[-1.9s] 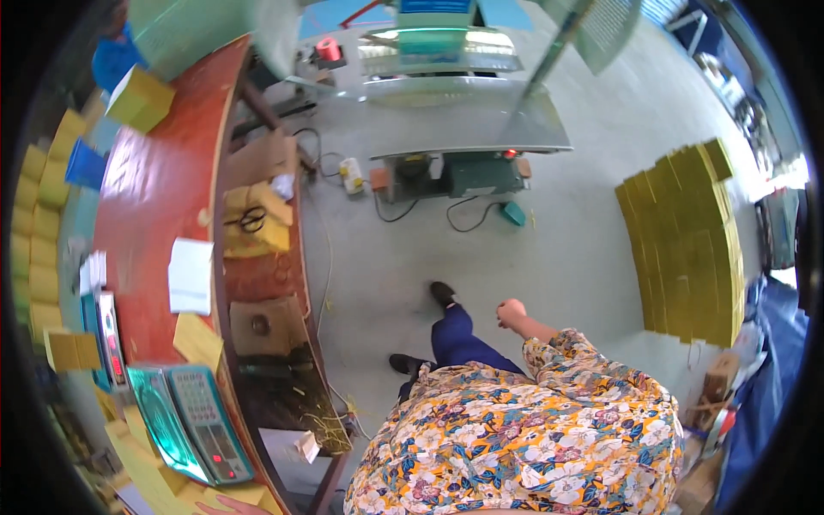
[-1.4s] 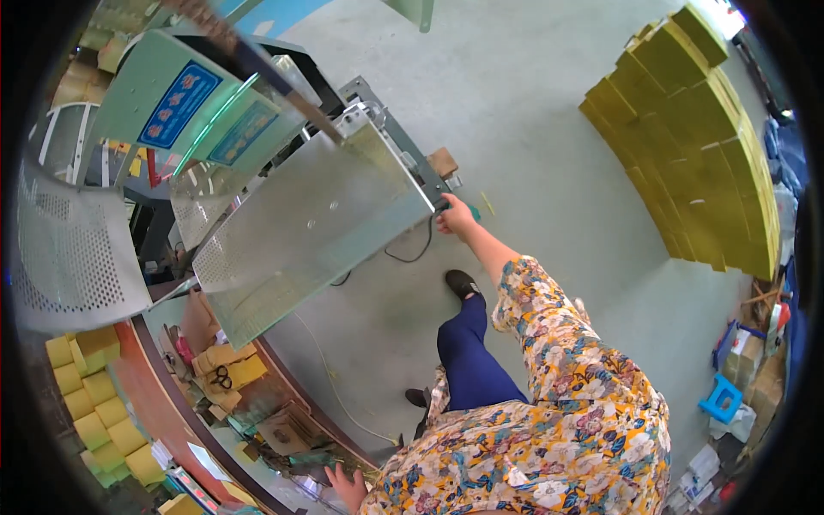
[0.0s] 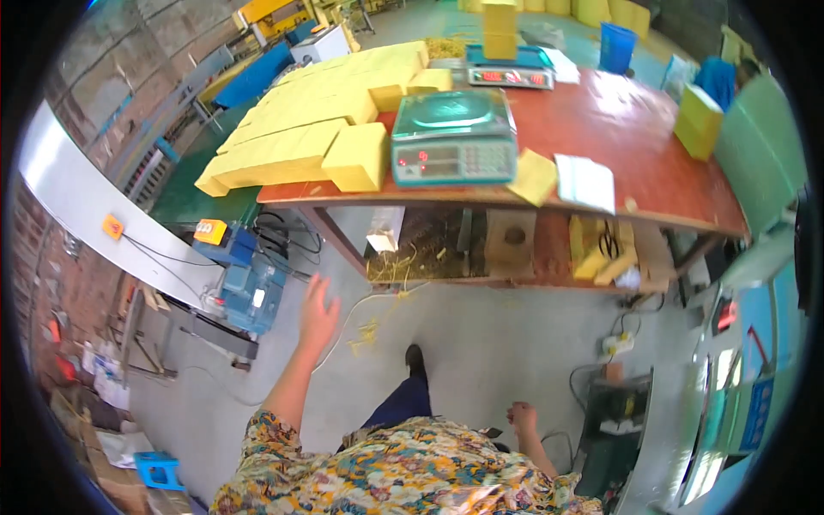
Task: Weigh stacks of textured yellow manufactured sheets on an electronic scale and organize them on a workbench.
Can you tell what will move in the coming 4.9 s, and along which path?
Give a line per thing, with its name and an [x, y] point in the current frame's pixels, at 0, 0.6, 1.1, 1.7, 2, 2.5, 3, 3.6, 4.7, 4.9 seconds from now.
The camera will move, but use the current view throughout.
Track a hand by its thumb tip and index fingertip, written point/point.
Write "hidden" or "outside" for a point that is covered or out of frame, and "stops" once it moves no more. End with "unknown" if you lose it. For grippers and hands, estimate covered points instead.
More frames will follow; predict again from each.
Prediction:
thick stack of yellow sheets: [357, 156] [363, 173] [353, 190] [463, 99] [449, 92] stops
thick stack of yellow sheets: [385, 90] [385, 90] [385, 90] [385, 90] [385, 90] [402, 99] [401, 101] [392, 119] [350, 186] [346, 191]
left hand: [337, 305]/[326, 283] [362, 160]/[363, 147] [331, 179]/[334, 179] [423, 116]/[443, 119] [372, 107]/[371, 110] [409, 84]/[404, 80] [410, 83]/[404, 81] [401, 103]/[398, 96] [365, 214]/[383, 216] [342, 223]/[364, 222]
right hand: [513, 404]/[512, 402] [395, 217]/[384, 215] [395, 171]/[387, 171] [468, 81]/[465, 73] [458, 85]/[454, 75] [371, 120]/[368, 107] [347, 165]/[347, 162] [359, 195]/[359, 194] [359, 165]/[373, 157] [362, 177]/[383, 170]

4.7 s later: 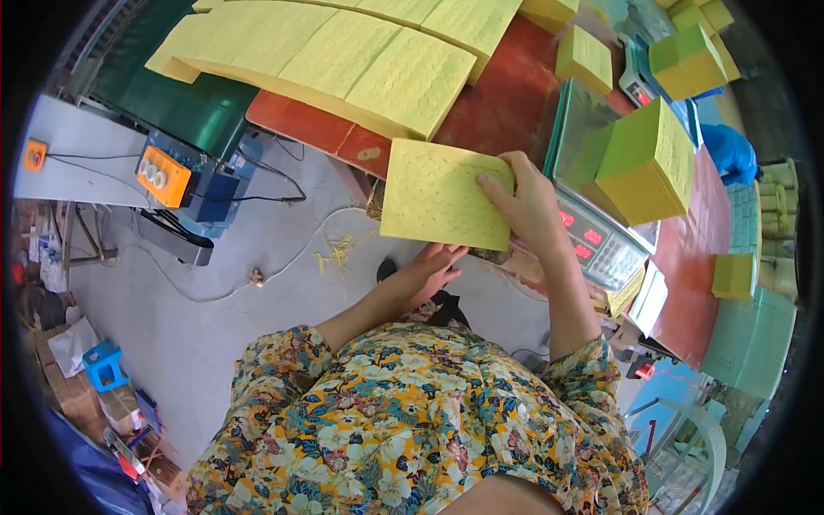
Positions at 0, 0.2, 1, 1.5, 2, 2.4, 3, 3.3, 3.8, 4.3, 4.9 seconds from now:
thick stack of yellow sheets: [644, 164] [644, 164] [644, 164] [644, 164] [644, 164] [644, 164] [645, 187] stops
thick stack of yellow sheets: [447, 196] [438, 201] [458, 271] [720, 149] [718, 163] [714, 162] [709, 148] [716, 149] stops
thin bunch of embossed yellow sheets: [626, 294] [626, 294] [626, 294] [626, 294] [626, 294] [626, 294] [626, 294] [626, 294] [626, 294] [626, 294] [632, 278]
left hand: [457, 262]/[459, 229] [410, 245]/[429, 227] [402, 311]/[415, 267] [716, 98]/[688, 99] [716, 118]/[687, 116] [697, 86]/[672, 98] [659, 89]/[665, 110] [627, 81]/[616, 75] [485, 217]/[495, 202] [510, 213]/[521, 209] [600, 317]/[617, 311]
right hand: [484, 180]/[502, 161] [479, 203]/[508, 198] [537, 258]/[529, 225] [705, 157]/[689, 141] [696, 170]/[685, 163] [691, 176]/[677, 165] [706, 154]/[677, 136] [683, 183]/[672, 164] [644, 304]/[641, 289] [632, 295]/[630, 283] [596, 315]/[585, 312]

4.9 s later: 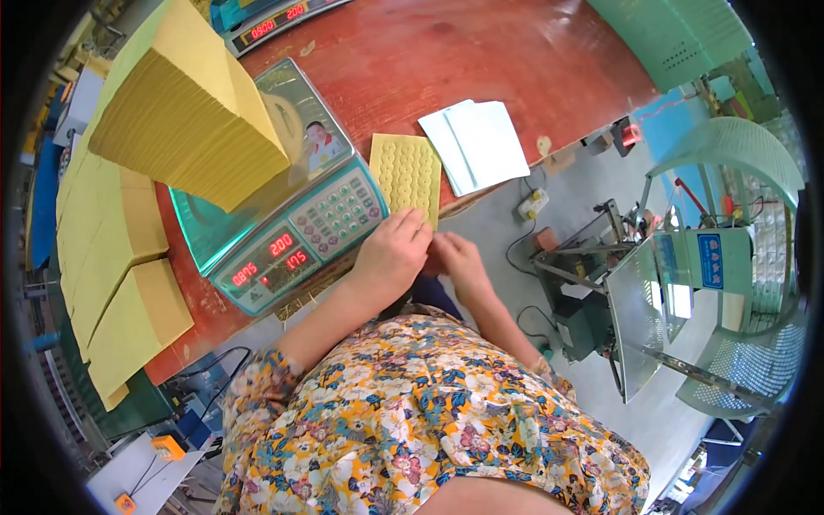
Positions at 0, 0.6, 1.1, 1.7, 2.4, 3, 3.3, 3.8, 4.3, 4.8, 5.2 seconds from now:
thin bunch of embossed yellow sheets: [406, 178] [446, 232] hidden [88, 65] [71, 93] [129, 47] stops
thin bunch of embossed yellow sheets: hidden hidden hidden hidden hidden hidden hidden hidden hidden [144, 102] [173, 91]
left hand: [420, 248]/[427, 225] [411, 247]/[422, 245] [119, 61]/[132, 61] [127, 59]/[122, 82] [124, 65]/[123, 89] [83, 124]/[99, 125] [91, 128]/[108, 124] [92, 90]/[110, 82] [107, 156]/[120, 150] [106, 120]/[116, 118] [198, 113]/[192, 110]
right hand: [434, 237]/[425, 244] [487, 246]/[495, 252] outside [187, 12]/outside [197, 27]/[194, 9] [301, 27]/[288, 16] [315, 41]/[302, 31] [289, 39]/[282, 37] [353, 66]/[337, 60] [431, 114]/[417, 107] [467, 215]/[457, 198]

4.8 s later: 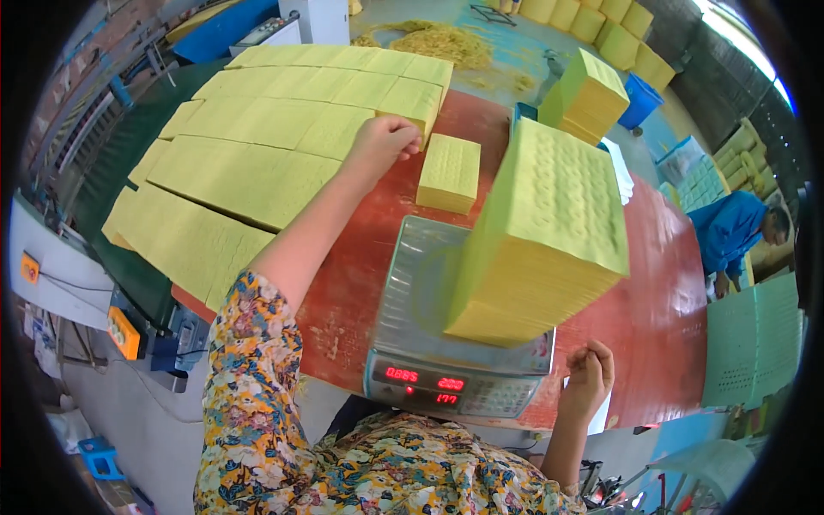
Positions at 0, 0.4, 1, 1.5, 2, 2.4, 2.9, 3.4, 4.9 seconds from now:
thick stack of yellow sheets: [496, 303] [496, 303] [496, 303] [496, 303] [496, 303] [496, 303] [496, 303] [496, 303] [499, 364]
thick stack of yellow sheets: [554, 219] [554, 219] [554, 219] [554, 219] [554, 219] [554, 219] [554, 219] [554, 219] [536, 275]
thin bunch of embossed yellow sheets: [451, 164] [463, 178] [463, 177] [422, 373] [504, 368] [634, 219] [620, 244] [616, 248] [578, 248]
left hand: [416, 130]/[418, 139] [457, 210]/[453, 201] [455, 197]/[451, 193] [397, 423]/[401, 419] [396, 353]/[402, 362] [577, 174]/[555, 184] [565, 199]/[545, 209] [567, 207]/[542, 226] [588, 254]/[560, 233]
right hand: [591, 354]/[589, 346] [570, 416]/[572, 405] [543, 424]/[544, 416] [437, 386]/[424, 368] [516, 403]/[527, 351] [656, 230]/[673, 191] [638, 257]/[654, 221] [636, 257]/[643, 234] [581, 287]/[547, 266]

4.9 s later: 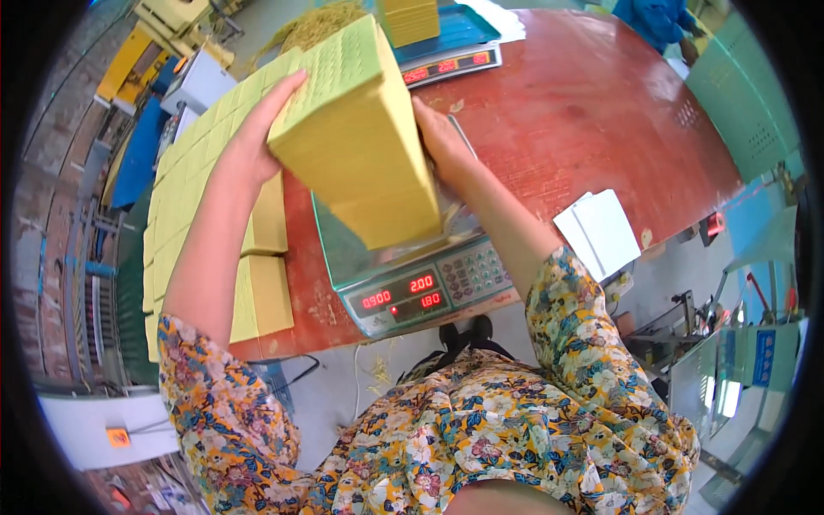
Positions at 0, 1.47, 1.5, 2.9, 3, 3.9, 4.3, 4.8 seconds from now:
thick stack of yellow sheets: [393, 206] [620, 132] [607, 135] [644, 67] [648, 68] [662, 67] stops
thick stack of yellow sheets: [348, 116] [582, 67] [572, 68] [650, 30] [654, 32] [651, 40] stops
thin bunch of embossed yellow sheets: [328, 75] [570, 40] [563, 41] [652, 9] [656, 12] hidden hidden hidden
pile of white paper slips: [597, 233] [597, 233] [597, 233] [597, 233] [597, 233] [597, 233] [555, 185] [520, 185]
left hand: [299, 73]/[319, 79] [558, 37]/[565, 54] [564, 35]/[570, 53] [644, 32]/[658, 9] [643, 34]/[659, 12] [549, 264]/[537, 214] [560, 252]/[556, 196] [292, 217]/[321, 211]
right hand: [419, 99]/[393, 109] [632, 124]/[617, 128] [635, 123]/[619, 126] [655, 89]/[661, 90] [662, 94]/[666, 93] [611, 197]/[607, 185] [578, 224]/[574, 198] [532, 199]/[522, 176]

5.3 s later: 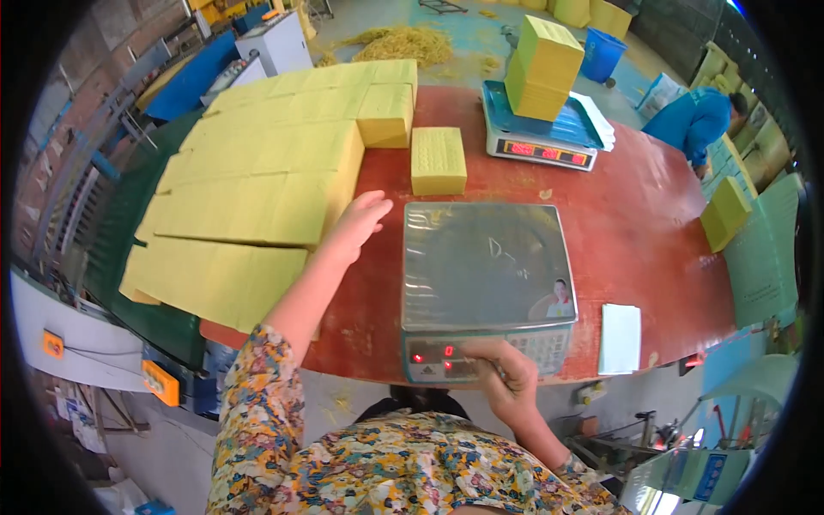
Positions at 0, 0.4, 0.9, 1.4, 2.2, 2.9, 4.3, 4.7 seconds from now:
short stack of yellow sheets: [438, 161] [433, 161] [462, 158] stops
thick stack of yellow sheets: [385, 113] [385, 113] [386, 114] [395, 124] [415, 174] [405, 194] [386, 200] [368, 240]
thick stack of yellow sheets: [395, 73] [395, 73] [395, 73] [395, 73] [395, 73] [409, 106] [395, 124] [395, 124]
left hand: [389, 200]/[384, 193] [427, 161]/[419, 152] [387, 111]/[381, 100] [401, 101]/[398, 103] [409, 151]/[409, 147] [406, 170]/[407, 159] [411, 163]/[400, 163] [396, 204]/[389, 189]
right hand: [482, 363]/[473, 354] [456, 344]/[445, 334] [389, 158]/[384, 145] [401, 114]/[401, 103] [415, 75]/[418, 69] [396, 82]/[407, 77] [421, 286]/[427, 284] [419, 264]/[425, 266]

